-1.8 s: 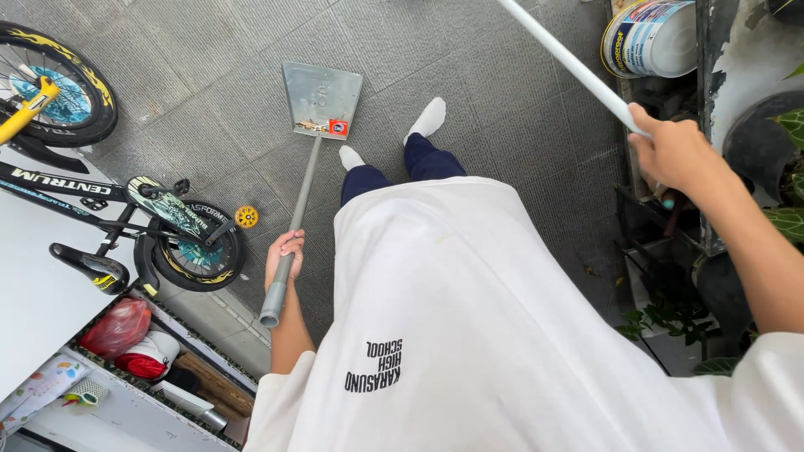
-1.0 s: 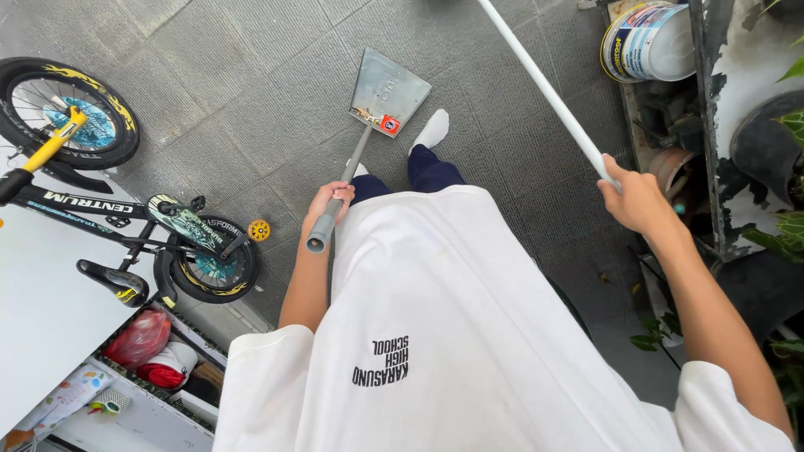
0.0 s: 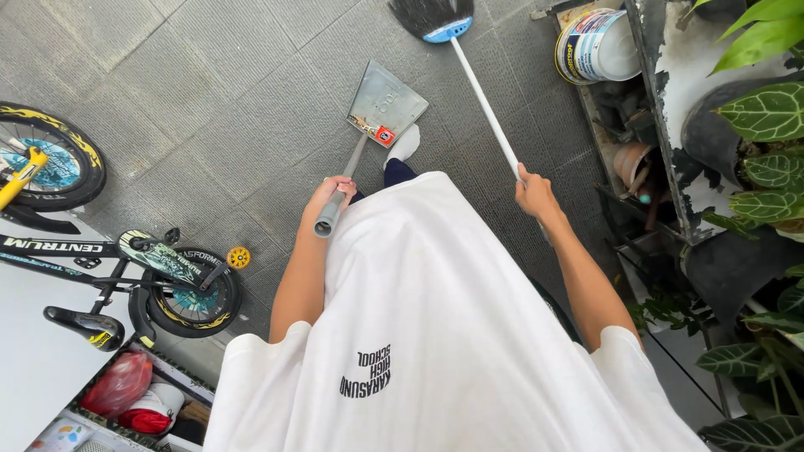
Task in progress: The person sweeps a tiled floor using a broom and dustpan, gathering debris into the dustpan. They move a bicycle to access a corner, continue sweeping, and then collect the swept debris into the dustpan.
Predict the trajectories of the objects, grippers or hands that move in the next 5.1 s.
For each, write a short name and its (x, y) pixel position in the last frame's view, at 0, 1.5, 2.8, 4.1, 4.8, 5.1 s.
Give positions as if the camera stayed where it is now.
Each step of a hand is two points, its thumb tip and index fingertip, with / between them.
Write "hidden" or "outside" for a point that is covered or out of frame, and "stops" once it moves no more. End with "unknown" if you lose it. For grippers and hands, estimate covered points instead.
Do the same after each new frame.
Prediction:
broom with white handle and blue head: (480, 94) (478, 139) (447, 122) (443, 104) (464, 72) (522, 25)
gray long-handled dustpan: (369, 131) (371, 113) (341, 140) (324, 158) (267, 170) (289, 155)
left hand: (352, 180)/(348, 180) (364, 134)/(359, 131) (323, 167)/(322, 163) (289, 217)/(293, 215) (266, 263)/(268, 261) (272, 240)/(280, 234)
right hand: (519, 186)/(519, 169) (530, 261)/(532, 238) (520, 246)/(517, 222) (502, 206)/(499, 183) (563, 111)/(544, 97) (583, 82)/(570, 58)

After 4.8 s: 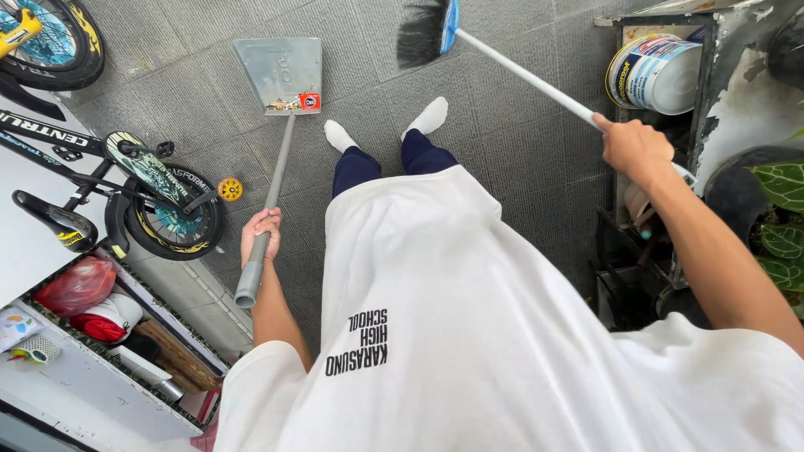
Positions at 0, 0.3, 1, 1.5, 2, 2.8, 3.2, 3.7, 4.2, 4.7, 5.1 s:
broom with white handle and blue head: (521, 72) (598, 42) (496, 61) (469, 103) (516, 97) (541, 53) outside outside outside outside outside
gray long-handled dustpan: (289, 116) (316, 105) (318, 45) (327, 19) (329, 17) (386, 32) (428, 15) (456, 4) (467, 8) stops
left hand: (267, 211)/(269, 209) (278, 188)/(287, 184) (260, 117)/(261, 117) (266, 84)/(265, 85) (273, 77)/(271, 77) (352, 70)/(349, 71) (409, 31)/(403, 34) (442, 5)/(444, 7) (459, 14)/(461, 10) (464, 15)/(475, 13) (459, 15)/(471, 13)
right hand: (607, 140)/(592, 120) (640, 118)/(633, 89) (527, 185)/(533, 165) (499, 263)/(502, 241) (516, 197)/(521, 177) (528, 147)/(549, 128) (596, 81)/(609, 64) (580, 87)/(585, 80) (564, 12)/(559, 21) (551, 17)/(559, 13) outside

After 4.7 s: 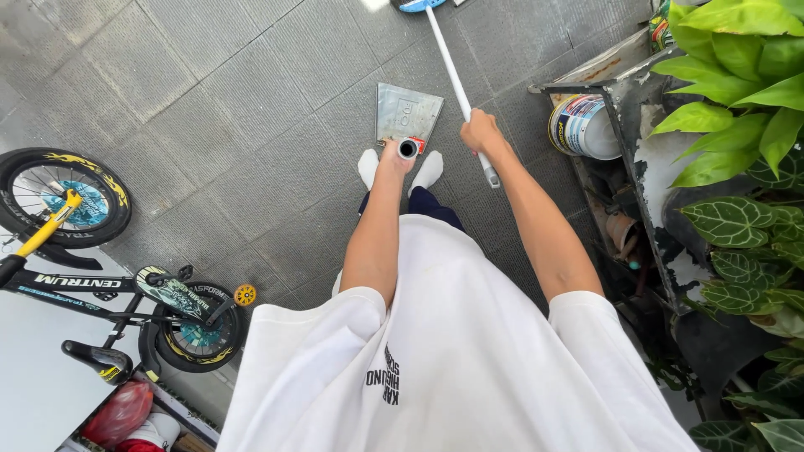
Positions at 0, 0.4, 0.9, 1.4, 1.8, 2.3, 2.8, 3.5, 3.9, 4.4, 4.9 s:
broom with white handle and blue head: (448, 60) (454, 38) (462, 82) (505, 104) (453, 120) (482, 120) (477, 106) (476, 114) (461, 139) (496, 125) (492, 146)
gray long-handled dustpan: (408, 126) (407, 124) (407, 126) (406, 124) (407, 127) (407, 131) (402, 132) (388, 130) (386, 131) (378, 133) (394, 134)
left hand: (404, 128)/(413, 125) (400, 129)/(409, 126) (393, 129)/(400, 129) (398, 131)/(400, 133) (403, 141)/(397, 143) (401, 148)/(392, 151) (390, 150)/(386, 153) (365, 109)/(372, 115) (358, 109)/(371, 118) (354, 122)/(361, 128) (364, 188)/(361, 188)
right hand: (466, 125)/(475, 117) (479, 95)/(487, 85) (488, 156)/(494, 134) (549, 176)/(554, 163) (471, 180)/(476, 171) (519, 190)/(523, 177) (500, 167)/(502, 151) (504, 174)/(506, 156) (507, 202)/(505, 185) (538, 205)/(542, 184) (512, 235)/(518, 220)

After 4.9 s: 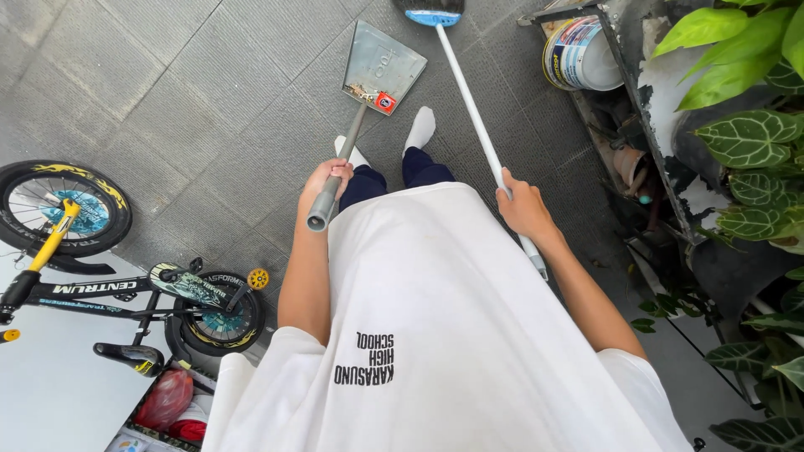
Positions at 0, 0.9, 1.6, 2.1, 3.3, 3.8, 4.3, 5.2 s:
broom with white handle and blue head: (470, 98) (524, 103) (503, 124) (520, 125) (490, 163) (505, 204) (533, 221) (525, 217)
gray long-handled dustpan: (368, 100) (410, 69) (407, 72) (384, 71) (442, 76) (490, 96) (534, 107) (539, 128)
left hand: (346, 162)/(343, 163) (372, 199)/(372, 174) (371, 193)/(370, 172) (348, 227)/(346, 198) (387, 117)/(386, 105) (473, 94)/(471, 88) (526, 87)/(526, 79) (545, 85)/(521, 91)
right hand: (501, 192)/(507, 174) (532, 211)/(539, 192) (516, 212)/(524, 195) (534, 224)/(543, 205) (450, 239)/(458, 228) (456, 255)/(460, 248) (484, 271)/(484, 262) (457, 231)/(464, 229)

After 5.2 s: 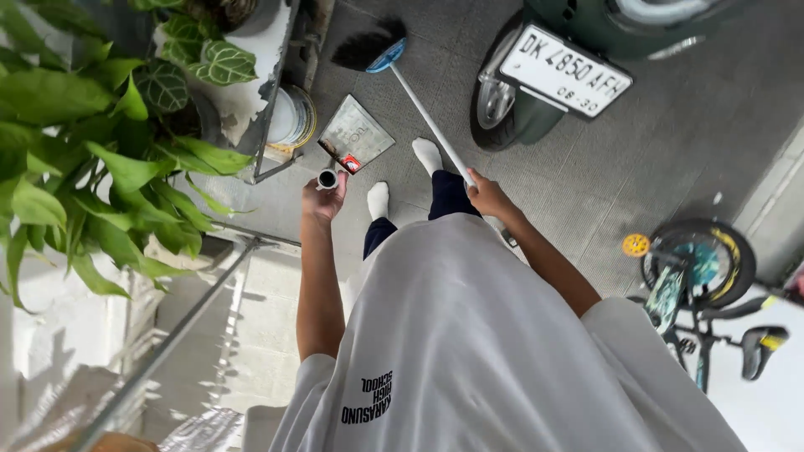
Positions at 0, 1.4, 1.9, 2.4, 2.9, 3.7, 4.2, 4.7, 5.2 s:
broom with white handle and blue head: (425, 116) (606, 414) (654, 358) (674, 356) (674, 350) (644, 417) (634, 448) outside outside
black and yellow child's bicycle: (685, 333) (685, 333) (667, 354) (654, 363) (626, 358) (575, 428) outside outside outside
left hand: (318, 179)/(335, 182) (550, 404)/(563, 399) (638, 373)/(636, 365) (660, 364)/(670, 360) (656, 360)/(654, 356) (634, 421)/(634, 420) (621, 451)/(622, 449) outside outside
right hand: (471, 187)/(469, 167) (587, 444)/(583, 440) (695, 427)/(669, 427) (677, 436)/(665, 426) (622, 426)/(610, 419) outside outside outside outside

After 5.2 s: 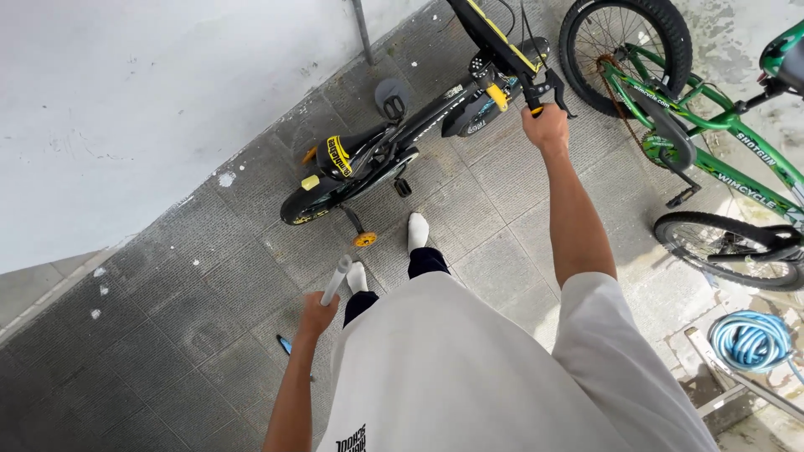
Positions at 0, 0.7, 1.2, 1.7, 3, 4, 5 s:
broom with white handle and blue head: (310, 321) (240, 317) (227, 261) (227, 293) (121, 285) (104, 337) (118, 336)
left hand: (333, 294)/(330, 310) (311, 320)/(308, 322) (276, 305)/(269, 298) (244, 350)/(253, 337) (105, 343)/(131, 334) (88, 401)/(104, 395) (88, 386)/(105, 383)
right hand: (528, 112)/(531, 123) (320, 340)/(316, 330) (253, 353)/(265, 333) (234, 365)/(251, 351) (94, 354)/(104, 346) (70, 414)/(93, 399) (35, 417)/(63, 405)

